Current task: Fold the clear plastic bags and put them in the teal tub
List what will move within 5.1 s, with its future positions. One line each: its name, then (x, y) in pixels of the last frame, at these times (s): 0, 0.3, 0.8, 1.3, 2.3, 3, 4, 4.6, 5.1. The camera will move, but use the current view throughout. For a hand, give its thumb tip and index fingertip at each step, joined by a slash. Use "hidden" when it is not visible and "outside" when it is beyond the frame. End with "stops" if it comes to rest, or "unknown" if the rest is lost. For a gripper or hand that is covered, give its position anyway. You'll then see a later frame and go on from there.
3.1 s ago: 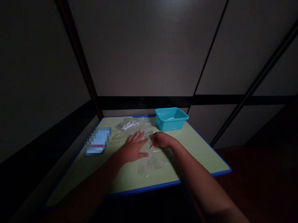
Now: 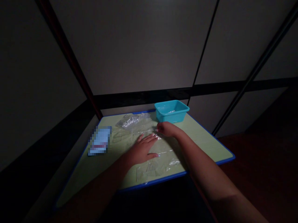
clear plastic glove-shaped bag: (156, 156) (155, 158) (157, 159) (157, 157) (157, 154) (156, 150) (155, 150) (155, 150) (154, 152)
left hand: (158, 155)/(160, 139) (157, 156)/(158, 140) (154, 150)/(149, 135) (159, 154)/(159, 138) (155, 150)/(153, 135) (151, 145)/(153, 135) stops
right hand: (158, 131)/(158, 131) (156, 136)/(154, 131) (163, 151)/(162, 138) (167, 146)/(163, 137) (173, 152)/(170, 143) (150, 163)/(154, 152) (150, 158)/(154, 151) (149, 163)/(150, 161) (155, 181)/(155, 173)

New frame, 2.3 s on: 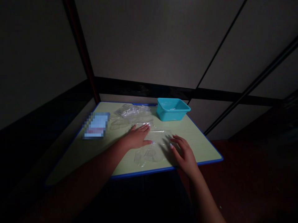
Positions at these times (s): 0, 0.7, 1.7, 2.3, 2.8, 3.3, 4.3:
clear plastic glove-shaped bag: (153, 147) (153, 142) (152, 142) (152, 143) (153, 144) (153, 144) (159, 142)
left hand: (152, 142)/(151, 128) (149, 137)/(152, 128) stops
right hand: (171, 147)/(168, 139) (147, 154)/(151, 144) (147, 149)/(151, 143) (146, 153)/(147, 152) (151, 170)/(152, 164) (161, 147)/(162, 135) (169, 143)/(171, 133)

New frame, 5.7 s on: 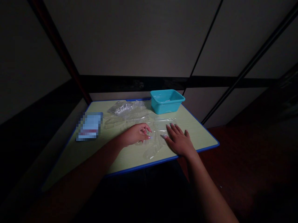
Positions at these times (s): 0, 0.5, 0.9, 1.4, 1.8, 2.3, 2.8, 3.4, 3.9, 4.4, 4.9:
clear plastic glove-shaped bag: (155, 136) (154, 135) (155, 136) (155, 136) (154, 136) (152, 136) (153, 137) (154, 137) (150, 140) (148, 140) (146, 140)
left hand: (150, 138)/(150, 133) (141, 133)/(143, 130) (163, 143)/(162, 125) (158, 148)/(156, 127) (156, 148)/(154, 125) (154, 153)/(152, 126) (151, 157)/(152, 128) (150, 152)/(151, 126) (144, 130)/(141, 118) (140, 127)/(139, 118) (139, 127)/(139, 119)

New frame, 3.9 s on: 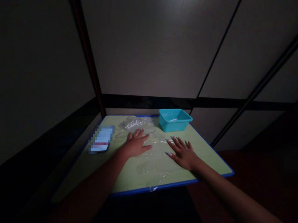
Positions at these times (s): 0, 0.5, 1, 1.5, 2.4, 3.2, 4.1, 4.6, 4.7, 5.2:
clear plastic glove-shaped bag: (157, 159) (155, 158) (153, 159) (151, 159) (151, 159) (151, 159) (151, 157) (147, 157) (147, 157) (151, 157)
left hand: (151, 147)/(149, 135) (148, 144)/(147, 135) (147, 143)/(147, 135) (146, 142)/(145, 134) (143, 141)/(139, 138) (144, 143)/(140, 140) (141, 137)/(141, 138) (135, 136)/(136, 136) (137, 136)/(136, 133) (155, 167)/(152, 140)
right hand: (169, 154)/(168, 141) (160, 139)/(158, 135) (158, 139)/(161, 137) (155, 140)/(157, 136) (159, 142)/(162, 140) (159, 138)/(160, 139) (163, 130)/(162, 130) (159, 136)/(161, 137) stops

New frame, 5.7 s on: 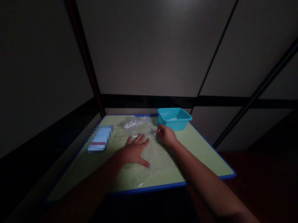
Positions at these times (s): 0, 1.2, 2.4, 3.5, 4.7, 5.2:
left hand: (149, 169)/(150, 140) (153, 156)/(152, 137) (155, 153)/(153, 136) (174, 149)/(167, 135) (152, 136)/(149, 127) (172, 161)/(166, 140)
right hand: (157, 132)/(157, 133) (152, 148)/(151, 136) (167, 143)/(167, 132) (163, 148)/(165, 134) unknown

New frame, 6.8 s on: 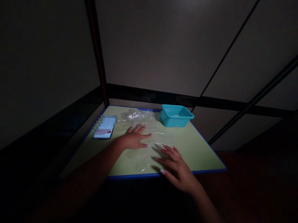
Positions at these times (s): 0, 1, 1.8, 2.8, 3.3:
right hand: (163, 171)/(156, 159) (158, 177)/(154, 166) (158, 174)/(155, 160) (153, 177)/(148, 160) (153, 179)/(148, 159)

